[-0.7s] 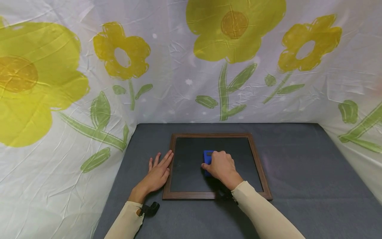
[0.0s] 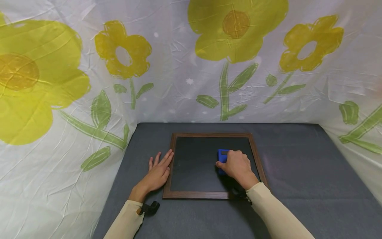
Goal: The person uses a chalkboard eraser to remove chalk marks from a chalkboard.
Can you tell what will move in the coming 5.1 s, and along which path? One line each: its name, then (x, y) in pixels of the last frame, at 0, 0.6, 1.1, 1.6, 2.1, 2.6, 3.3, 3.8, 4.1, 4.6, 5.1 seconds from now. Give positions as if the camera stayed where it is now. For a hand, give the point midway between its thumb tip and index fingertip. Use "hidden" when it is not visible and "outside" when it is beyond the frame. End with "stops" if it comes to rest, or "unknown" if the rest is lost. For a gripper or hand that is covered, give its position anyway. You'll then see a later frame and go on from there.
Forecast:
blue chalkboard eraser: (224, 161) (237, 161) (244, 161) (248, 162) (249, 162) (248, 162) (235, 162) (224, 163) (220, 163) (216, 163) (208, 163)
right hand: (219, 161) (233, 161) (241, 162) (246, 161) (246, 161) (244, 161) (231, 161) (219, 161) (215, 161) (209, 162) (202, 162)

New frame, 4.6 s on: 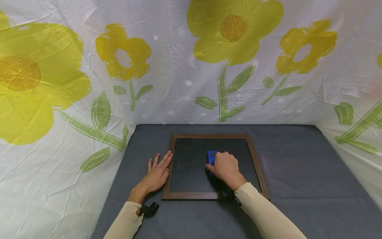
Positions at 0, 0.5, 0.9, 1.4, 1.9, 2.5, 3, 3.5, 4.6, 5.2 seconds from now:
blue chalkboard eraser: (214, 163) (206, 164) (201, 163) (197, 164) (188, 162) (184, 163) (184, 166) (192, 170) (208, 158) (262, 141)
right hand: (208, 162) (201, 163) (195, 163) (191, 163) (183, 164) (180, 165) (179, 166) (187, 171) (204, 156) (258, 138)

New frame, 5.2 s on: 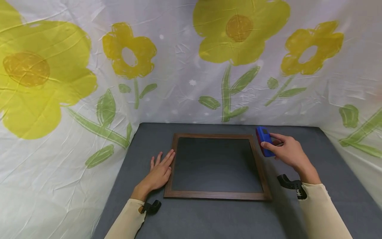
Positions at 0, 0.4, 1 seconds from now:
blue chalkboard eraser: (265, 142) (275, 155) (272, 164)
right hand: (262, 139) (273, 152) (269, 161)

